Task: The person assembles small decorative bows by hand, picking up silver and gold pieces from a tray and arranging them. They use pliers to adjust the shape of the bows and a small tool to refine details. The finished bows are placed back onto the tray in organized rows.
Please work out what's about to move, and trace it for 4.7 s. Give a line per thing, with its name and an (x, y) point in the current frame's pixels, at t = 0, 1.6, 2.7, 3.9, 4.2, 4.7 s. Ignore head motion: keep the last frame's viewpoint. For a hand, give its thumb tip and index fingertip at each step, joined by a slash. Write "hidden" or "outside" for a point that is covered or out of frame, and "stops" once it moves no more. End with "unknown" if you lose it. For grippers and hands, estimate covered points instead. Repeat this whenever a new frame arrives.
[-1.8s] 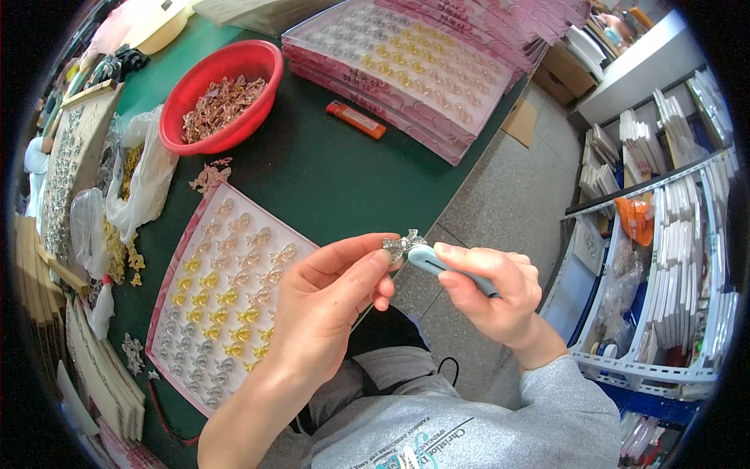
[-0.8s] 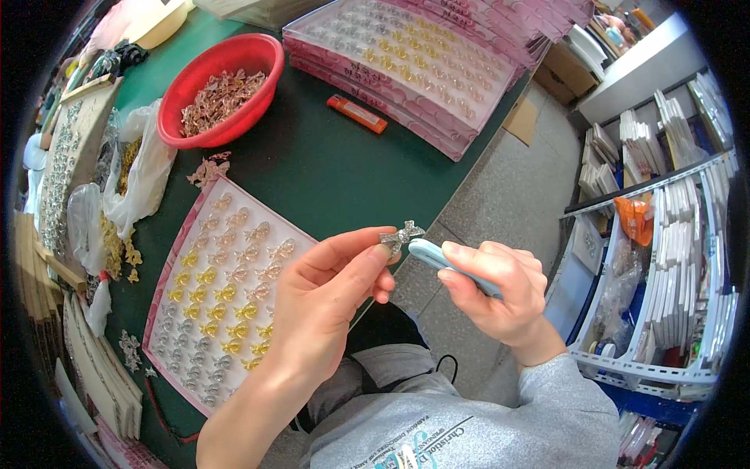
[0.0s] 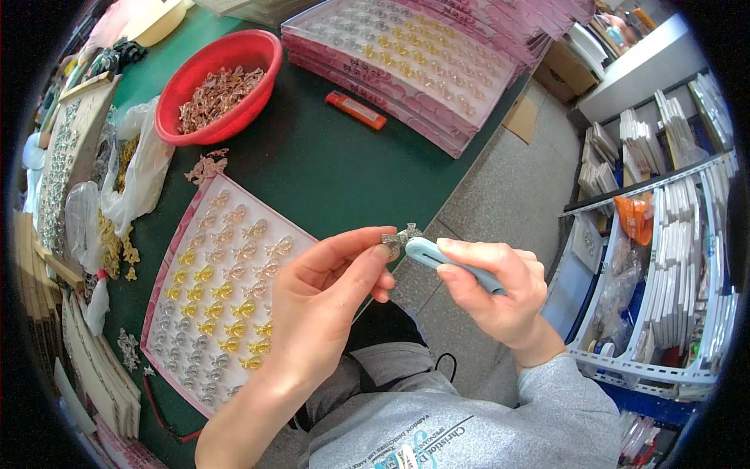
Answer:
silver bow ring: (401, 239) hidden (414, 238) (395, 233) (300, 228) (180, 274)
light blue utility knife: (454, 265) (447, 260) (449, 306) (447, 198) (422, 183) (382, 161)
right hand: (442, 271)/(451, 245) (436, 267)/(441, 241) (440, 337)/(445, 293) (439, 212)/(451, 188) (369, 171)/(362, 149) (196, 284)/(181, 266)

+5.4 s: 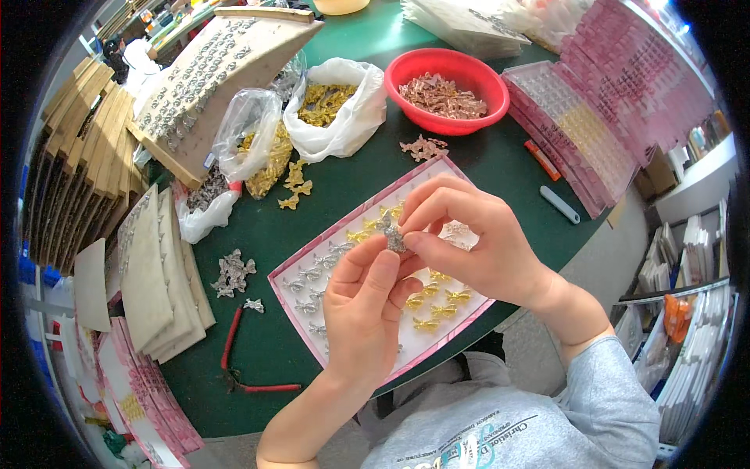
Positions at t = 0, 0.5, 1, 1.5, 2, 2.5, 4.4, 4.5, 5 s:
silver bow ring: (394, 236) (389, 240) (392, 237) (406, 248) (409, 245) (409, 245) (332, 298) (330, 302) (311, 328)
light blue utility knife: (560, 204) (560, 204) (560, 204) (560, 204) (560, 204) (560, 204) (558, 189) (560, 189) (393, 322)
left hand: (390, 259)/(386, 236) (385, 264)/(381, 244) (385, 260)/(386, 241) (387, 257)/(390, 233) (393, 261)/(391, 240) (394, 260)/(393, 239) (327, 309)/(312, 279) (325, 312)/(308, 283) (310, 336)/(299, 314)
right hand: (419, 243)/(417, 233) (415, 241)/(412, 233) (417, 241)/(416, 234) (426, 244)/(426, 239) (430, 226)/(420, 233) (432, 229)/(421, 232) (563, 194)/(564, 186) (564, 191)/(564, 185) (395, 337)/(377, 301)

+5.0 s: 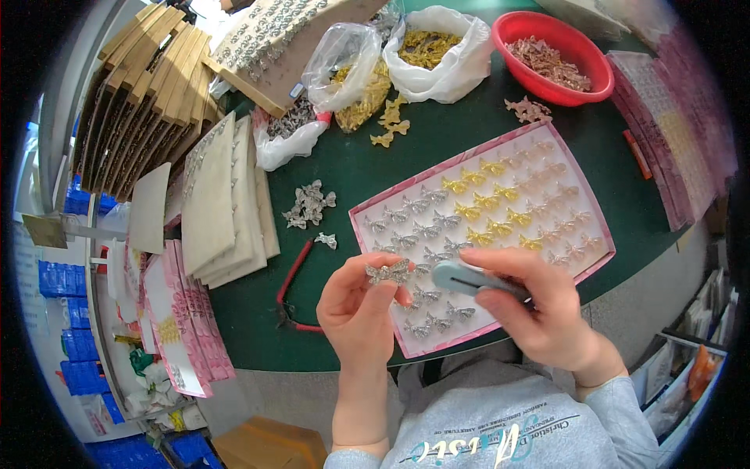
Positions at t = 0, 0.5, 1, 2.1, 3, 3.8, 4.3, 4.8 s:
light blue utility knife: (480, 283) (448, 281) (449, 279) (447, 282) (455, 278) (449, 278) stops
left hand: (385, 283)/(378, 257) (384, 282)/(366, 258) (388, 285)/(374, 260) (397, 283)/(375, 262) (401, 283)/(382, 266) (388, 281)/(369, 258) (388, 278)/(371, 260) (397, 280)/(376, 265)
right hand: (478, 300)/(472, 256) (441, 297)/(444, 266) (442, 294)/(445, 263) (441, 296)/(444, 266) (444, 289)/(448, 269) (439, 294)/(443, 266) (438, 290)/(442, 265) (438, 288)/(442, 265)

